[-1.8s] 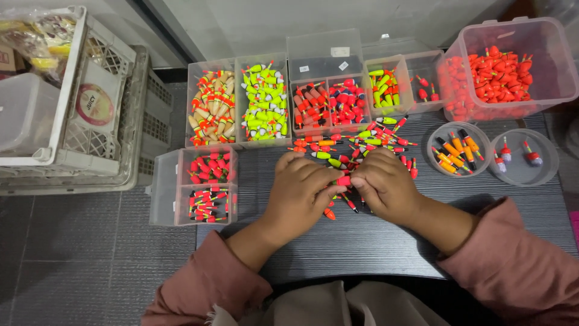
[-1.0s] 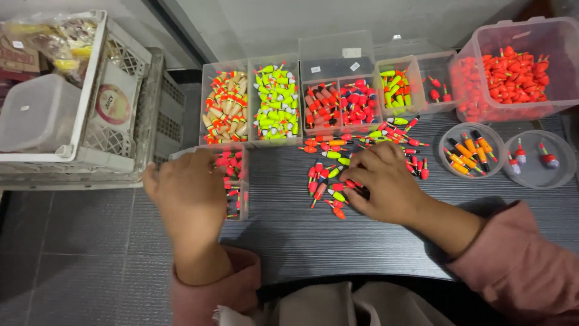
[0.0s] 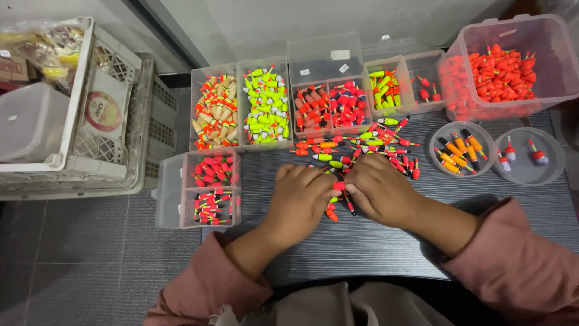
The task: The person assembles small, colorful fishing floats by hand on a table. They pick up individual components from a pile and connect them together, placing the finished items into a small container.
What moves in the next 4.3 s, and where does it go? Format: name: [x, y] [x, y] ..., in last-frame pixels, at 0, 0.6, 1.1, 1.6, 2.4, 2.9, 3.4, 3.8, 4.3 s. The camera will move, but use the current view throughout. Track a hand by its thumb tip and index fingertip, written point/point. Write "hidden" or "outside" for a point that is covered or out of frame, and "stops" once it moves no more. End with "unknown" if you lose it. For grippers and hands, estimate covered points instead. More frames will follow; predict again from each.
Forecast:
left hand: [337, 192]/[335, 181] [342, 197]/[339, 184] [343, 198]/[341, 183] [344, 201]/[340, 186] [341, 197]/[337, 190] [340, 198]/[340, 187] [340, 197]/[339, 184] [339, 194]/[337, 186] [234, 187]/[229, 179]
right hand: [348, 189]/[347, 185] [347, 194]/[348, 192] [349, 195]/[350, 193] [350, 198]/[349, 194] [353, 198]/[349, 192] [352, 196]/[347, 190] [352, 194]/[347, 190] [352, 193]/[347, 191] [335, 201]/[335, 190]

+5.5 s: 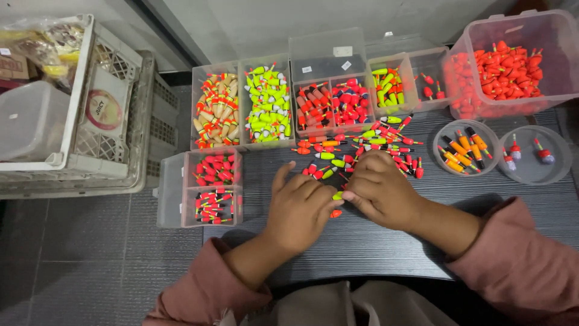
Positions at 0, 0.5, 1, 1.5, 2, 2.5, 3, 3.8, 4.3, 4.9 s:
orange-red teardrop float: [336, 214] [336, 214] [336, 214] [336, 214] [336, 214] [336, 214] [336, 214] [330, 215] [334, 198] [342, 193]
left hand: [341, 201]/[333, 193] [340, 198]/[336, 188] [339, 197]/[337, 187] [340, 197]/[338, 187] [339, 199]/[340, 189] [339, 198]/[339, 188] [339, 201]/[342, 190] [302, 172]/[304, 163] [319, 198]/[322, 193] [331, 197]/[332, 195]
right hand: [342, 194]/[350, 194] [346, 192]/[350, 193] [351, 187]/[355, 194] [351, 186]/[357, 197] [352, 189]/[354, 197] [351, 188]/[353, 192] [352, 190]/[356, 197] [332, 216]/[334, 200] [332, 205]/[335, 190] [337, 207]/[341, 183]

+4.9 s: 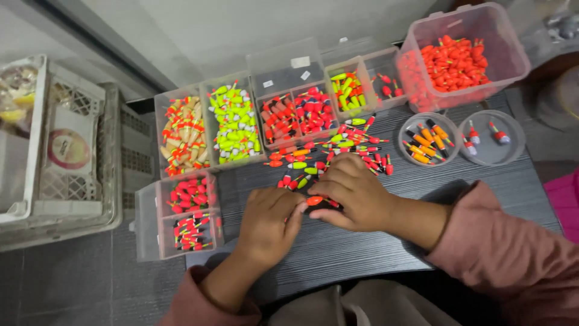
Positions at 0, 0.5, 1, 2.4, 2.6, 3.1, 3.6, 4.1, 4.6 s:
salmon and black cylindrical float: hidden hidden hidden hidden hidden [289, 204] [286, 202] [290, 190] [294, 194]
left hand: [304, 207]/[306, 204] [306, 202]/[307, 205] [312, 203]/[312, 209] [307, 205]/[308, 196] [299, 196]/[290, 176] [294, 215]/[281, 203] [281, 210]/[278, 198] [284, 197]/[282, 192] [279, 196]/[283, 196]
right hand: [311, 216]/[312, 192] [311, 213]/[313, 193] [314, 204]/[316, 193] [316, 199]/[320, 188] [406, 65]/[406, 61] [345, 145]/[347, 127] [292, 203]/[296, 193] [298, 190]/[297, 177] [297, 199]/[298, 188]

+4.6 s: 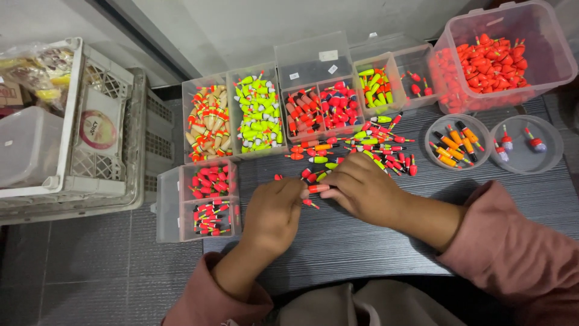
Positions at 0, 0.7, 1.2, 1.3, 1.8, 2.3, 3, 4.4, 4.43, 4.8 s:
salmon and black cylindrical float: [318, 188] [320, 189] [321, 188] [319, 187] [316, 186] [313, 186] [303, 132] hidden hidden hidden
left hand: [302, 189]/[306, 189] [305, 184]/[310, 198] [307, 185]/[311, 197] [303, 182]/[310, 196] [299, 180]/[307, 195] [295, 180]/[305, 191] [289, 194]/[270, 173] [306, 186]/[303, 177] [307, 187]/[304, 177] [301, 184]/[298, 169]
right hand: [320, 194]/[321, 182] [326, 201]/[323, 181] [328, 200]/[329, 180] [327, 194]/[325, 179] [326, 192]/[325, 178] [326, 190]/[325, 179] [316, 131]/[317, 126] [309, 181]/[312, 180] [310, 180]/[312, 180] [313, 177]/[315, 177]

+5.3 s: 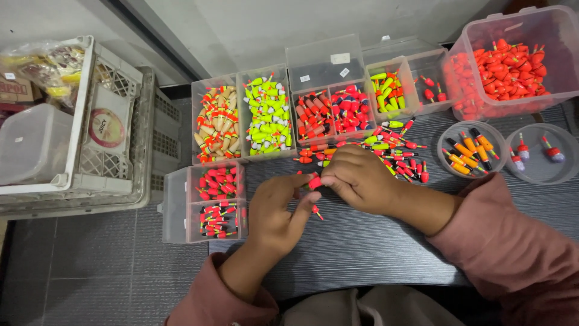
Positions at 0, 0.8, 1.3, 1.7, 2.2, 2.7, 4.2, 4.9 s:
red oval fishing float: [315, 183] [316, 185] [314, 187] [211, 188] hidden hidden hidden hidden
left hand: [317, 193]/[310, 175] [312, 189]/[311, 181] [312, 187]/[309, 179] [210, 196]/[204, 186] [306, 194]/[299, 172] [301, 182]/[297, 175] [293, 177]/[297, 188] [299, 195]/[305, 192]
right hand: [324, 178]/[323, 182] [323, 179]/[323, 182] [320, 181]/[327, 193] [317, 184]/[318, 169] [313, 186]/[313, 177] [323, 177]/[315, 168] [309, 192]/[309, 173] [315, 196]/[315, 181]

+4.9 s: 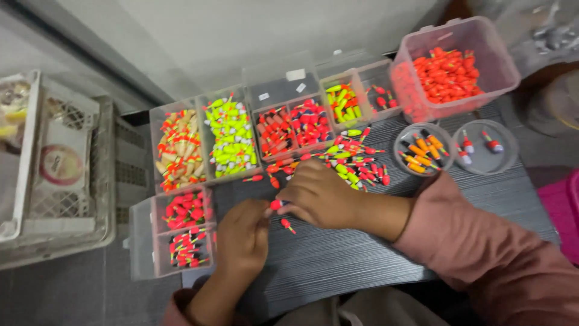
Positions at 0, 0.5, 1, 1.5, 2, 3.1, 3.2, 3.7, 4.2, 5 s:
red and navy round float: [277, 206] [299, 149] hidden hidden hidden hidden hidden hidden hidden hidden
small red fishing float: hidden hidden hidden hidden hidden [333, 191] [334, 192] [342, 221] [362, 267] hidden
pile of mixed colorful floats: [344, 164] [344, 164] [314, 198] [316, 219] [332, 212] [319, 174] stops
left hand: [265, 213]/[271, 209] [275, 208]/[272, 188] [319, 249]/[284, 183] [330, 236]/[291, 185] [359, 247]/[327, 199] [331, 198]/[329, 189] [330, 198]/[328, 191] [336, 228]/[333, 218] [363, 271]/[345, 264] [293, 226]/[299, 213]
right hand: [280, 213]/[279, 198] [298, 156]/[310, 157] [348, 161]/[344, 136] [328, 213]/[332, 176] [353, 178]/[345, 167] [339, 192]/[340, 186] [337, 194]/[338, 191] [351, 222]/[350, 221] [370, 276]/[369, 264] [356, 202]/[344, 201]

